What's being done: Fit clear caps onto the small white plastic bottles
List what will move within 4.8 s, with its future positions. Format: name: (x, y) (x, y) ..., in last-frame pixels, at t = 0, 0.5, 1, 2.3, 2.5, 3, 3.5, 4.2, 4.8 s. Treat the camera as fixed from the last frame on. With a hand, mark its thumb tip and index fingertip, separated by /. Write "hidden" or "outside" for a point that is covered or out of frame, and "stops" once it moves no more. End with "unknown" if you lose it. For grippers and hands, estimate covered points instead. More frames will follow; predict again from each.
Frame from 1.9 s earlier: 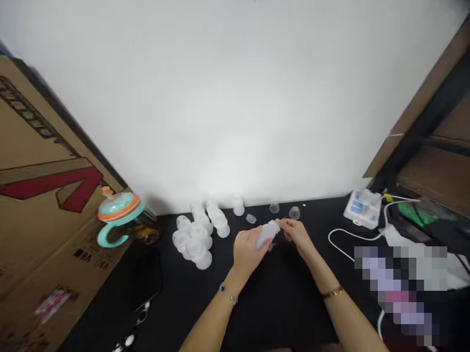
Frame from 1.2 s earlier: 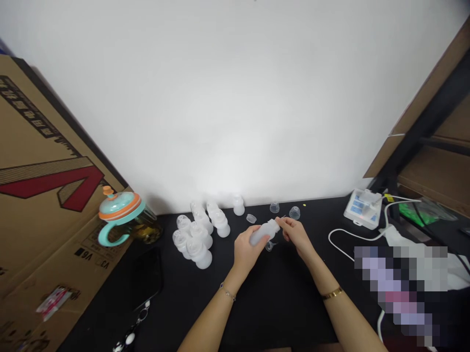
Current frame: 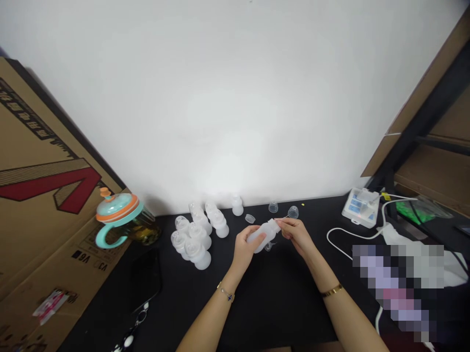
small white bottle with nipple top: (264, 235) (263, 233) (262, 233) (256, 227) (256, 227) (256, 228) (257, 228) (258, 231) (261, 234)
left hand: (265, 233)/(263, 229) (265, 234)/(261, 228) (263, 231)/(261, 228) (256, 227)/(254, 222) (256, 228)/(254, 222) (256, 226)/(253, 223) (256, 226)/(253, 223) (254, 225)/(257, 225) (263, 232)/(259, 227)
right hand: (277, 221)/(273, 222) (276, 220)/(273, 221) (274, 223)/(268, 217) (263, 230)/(261, 227) (262, 230)/(261, 227) (282, 217)/(286, 207) (292, 220)/(290, 210) (298, 208)/(294, 212) (293, 211)/(292, 211)

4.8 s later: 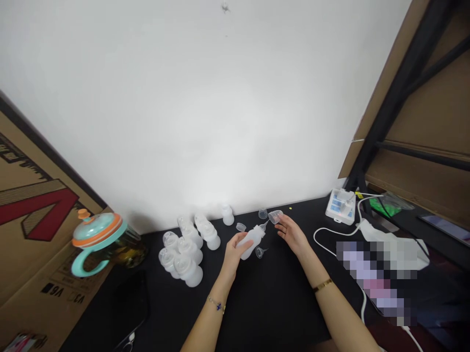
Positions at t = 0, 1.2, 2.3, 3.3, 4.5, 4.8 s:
clear dome cap: (275, 217) (264, 224) (263, 224) (260, 224) stops
right hand: (281, 216)/(279, 216) (267, 224)/(266, 219) (265, 225)/(264, 220) (264, 225)/(264, 212) (253, 242)/(261, 214) (254, 241)/(262, 215)

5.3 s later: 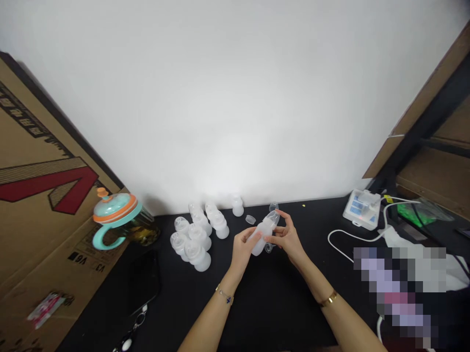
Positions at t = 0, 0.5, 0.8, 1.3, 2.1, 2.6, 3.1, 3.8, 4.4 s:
small white bottle with nipple top: (261, 238) (262, 237) (262, 237) (278, 216) (263, 230) (253, 229) (244, 225) (234, 221) (234, 221)
clear dome cap: (272, 219) (273, 219) (273, 218) (295, 210) (272, 218) (254, 222) (243, 216) (233, 212) (233, 212)
left hand: (262, 231)/(263, 229) (262, 232)/(263, 227) (261, 231)/(263, 226) (254, 226)/(255, 221) (262, 237)/(258, 226) (255, 236)/(250, 225) (248, 230)/(242, 225) (257, 235)/(252, 225) (251, 234)/(252, 229)
right hand: (265, 236)/(274, 212) (266, 237)/(274, 212) (266, 237)/(274, 212) (286, 216)/(297, 204) (264, 234)/(274, 210) (261, 237)/(265, 212) (264, 235)/(261, 218) (269, 229)/(265, 220) (276, 228)/(270, 226)

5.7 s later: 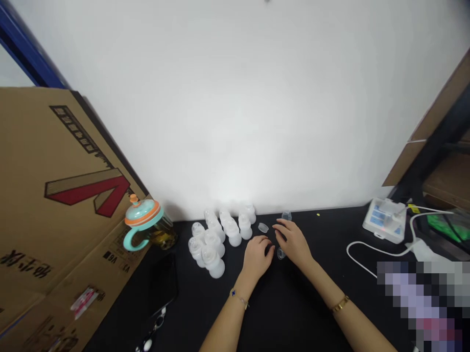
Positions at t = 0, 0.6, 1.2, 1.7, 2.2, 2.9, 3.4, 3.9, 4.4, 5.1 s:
small white open bottle: (250, 213) (250, 213) (269, 212) (269, 238) (265, 237) stops
translucent screw ring: (263, 228) (263, 228) (263, 228) hidden hidden (277, 229) (294, 229) (299, 230) (300, 229) (300, 223)
left hand: (273, 245)/(274, 243) (267, 241)/(271, 241) (270, 241)/(269, 228) (274, 240)/(265, 232) (271, 240)/(261, 231) (272, 239)/(254, 221) (282, 252)/(285, 238) (276, 255)/(285, 245) (284, 253)/(284, 246) (288, 250)/(284, 242)
right hand: (278, 230)/(272, 226) (254, 211)/(251, 203) (272, 209)/(269, 206) (275, 230)/(273, 223) (275, 230)/(266, 222) (273, 229)/(269, 226) (297, 226)/(294, 223) (298, 236)/(296, 222) (298, 236)/(298, 222) (305, 222)/(301, 224)

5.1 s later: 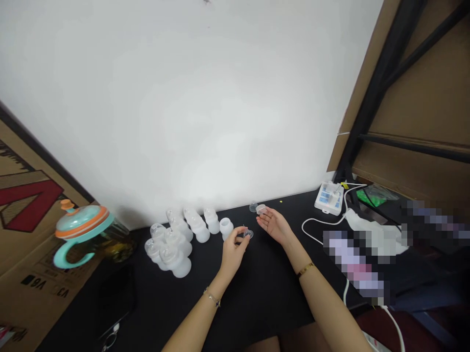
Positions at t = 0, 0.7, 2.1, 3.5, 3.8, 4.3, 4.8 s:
translucent screw ring: (261, 209) (259, 211) (252, 216) (256, 220) (254, 227) (248, 235) (249, 237)
left hand: (250, 235)/(247, 229) (252, 236)/(250, 231) (253, 234)/(251, 238) (248, 230)/(250, 240) (249, 231)/(248, 237) (253, 237)/(244, 233) (253, 239)/(247, 231)
right hand: (266, 208)/(263, 210) (264, 210)/(258, 212) (252, 224)/(255, 217) (256, 212)/(255, 219) (251, 216)/(252, 226) (247, 226)/(247, 239) (246, 227)/(248, 243)

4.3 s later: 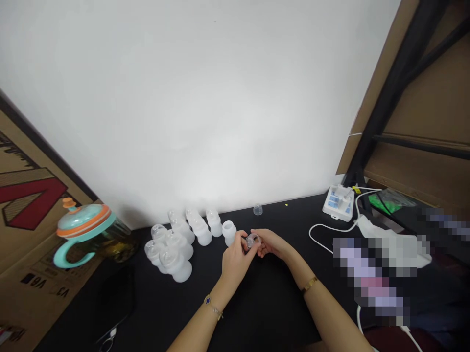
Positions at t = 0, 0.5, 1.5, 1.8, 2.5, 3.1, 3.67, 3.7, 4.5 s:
translucent screw ring: (252, 240) (253, 241) (253, 238) (255, 234) (254, 232) (252, 229) stops
clear silicone nipple: (250, 241) (251, 242) (253, 239) (255, 235) (254, 233) (252, 230) stops
left hand: (257, 243)/(248, 237) (257, 244)/(251, 235) (256, 245)/(254, 236) (255, 244)/(253, 234) (256, 244)/(253, 229) (257, 245)/(254, 229) stops
right hand: (251, 230)/(251, 243) (250, 231)/(251, 248) (249, 225)/(247, 238) (253, 221)/(250, 235) (255, 218)/(249, 231) stops

